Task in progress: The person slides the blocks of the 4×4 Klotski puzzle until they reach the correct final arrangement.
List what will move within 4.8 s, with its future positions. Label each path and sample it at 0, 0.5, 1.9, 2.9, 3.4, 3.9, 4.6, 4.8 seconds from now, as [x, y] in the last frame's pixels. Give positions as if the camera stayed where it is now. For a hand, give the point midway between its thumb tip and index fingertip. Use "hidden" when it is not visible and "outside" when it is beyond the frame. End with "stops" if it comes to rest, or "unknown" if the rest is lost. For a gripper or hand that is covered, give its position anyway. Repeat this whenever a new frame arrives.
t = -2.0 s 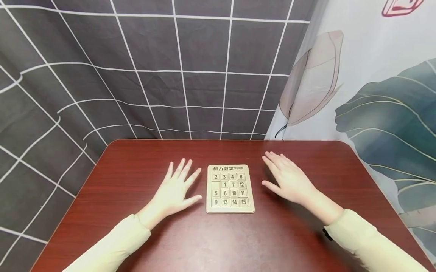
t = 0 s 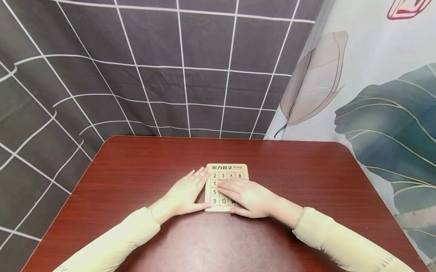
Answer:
wooden tile number 10: [233, 192] [233, 192] [233, 192] [233, 192] [224, 192] stops
right hand: [226, 200] [230, 201] [243, 189] [240, 200] [232, 201] [245, 198] [252, 203] [248, 203]

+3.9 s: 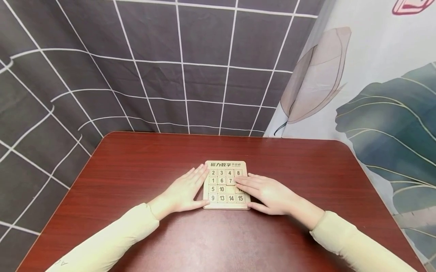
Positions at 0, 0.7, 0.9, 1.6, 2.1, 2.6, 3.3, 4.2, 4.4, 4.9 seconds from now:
wooden tile number 15: [240, 199] [240, 199] [240, 199] [240, 199] [240, 199] [240, 198] [239, 190] stops
right hand: [244, 196] [250, 201] [246, 201] [241, 200] [246, 197] [249, 206] [246, 204] [250, 209] [248, 208] [233, 211]

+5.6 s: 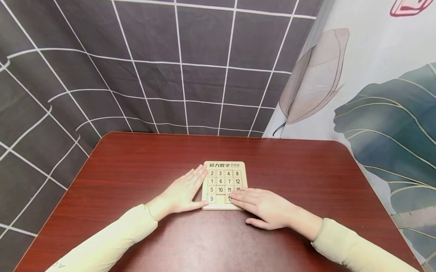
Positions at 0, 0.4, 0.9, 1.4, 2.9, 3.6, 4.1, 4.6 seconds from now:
wooden tile number 9: [212, 199] [212, 199] [214, 199] [221, 199] stops
right hand: [241, 211] [228, 213] [224, 211] [231, 210] [223, 198] [221, 202] [221, 194] [218, 185]

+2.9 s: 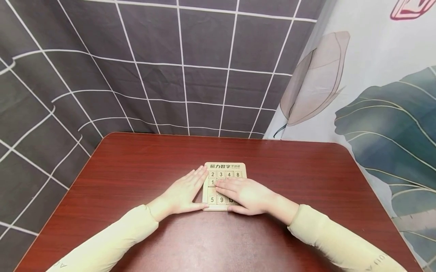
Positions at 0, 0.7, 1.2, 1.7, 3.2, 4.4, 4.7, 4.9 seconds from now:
wooden tile number 1: [213, 182] [212, 190] stops
right hand: [224, 199] [222, 203] [221, 195] [219, 185] [219, 186] [225, 184] [235, 183] [243, 184]

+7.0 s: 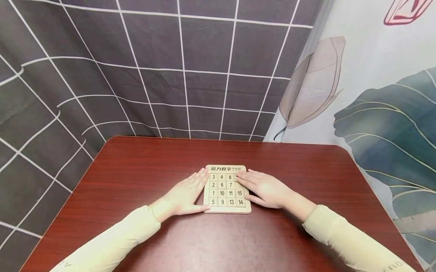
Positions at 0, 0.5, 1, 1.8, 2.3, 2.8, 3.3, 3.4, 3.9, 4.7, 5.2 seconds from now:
wooden tile number 15: [240, 193] [240, 192] [239, 185] stops
wooden tile number 14: [240, 202] [240, 202] [240, 202] [241, 201] [240, 193] [240, 193] [240, 193] [240, 193] [240, 193] [240, 193] hidden
wooden tile number 13: [232, 202] [232, 202] [232, 202] [232, 202] [232, 202] [232, 202] [241, 202] [241, 202] hidden hidden hidden
wooden tile number 9: [223, 202] [223, 202] [223, 202] [223, 202] [223, 202] [223, 202] [223, 202] [223, 202] [223, 202] [231, 202] hidden
right hand: [244, 189] [247, 204] [245, 196] [247, 212] [245, 204] [239, 215] [249, 214] [249, 214] [234, 215] [242, 215] [230, 216]

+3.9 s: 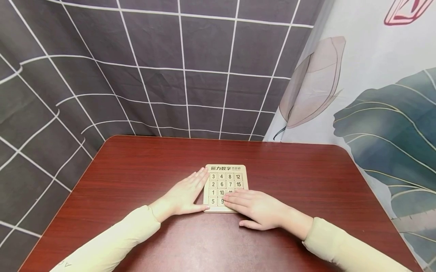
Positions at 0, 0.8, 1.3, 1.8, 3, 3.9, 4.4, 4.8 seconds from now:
wooden tile number 5: [213, 201] [213, 201] [213, 201] [216, 201] hidden [222, 201] stops
wooden tile number 2: [213, 184] [213, 184] [213, 184] [213, 184] [213, 184] [213, 184] [214, 190] [214, 193]
right hand: [234, 214] [242, 214] [229, 215] [227, 213] [223, 207] [223, 199] [220, 199] [221, 202]

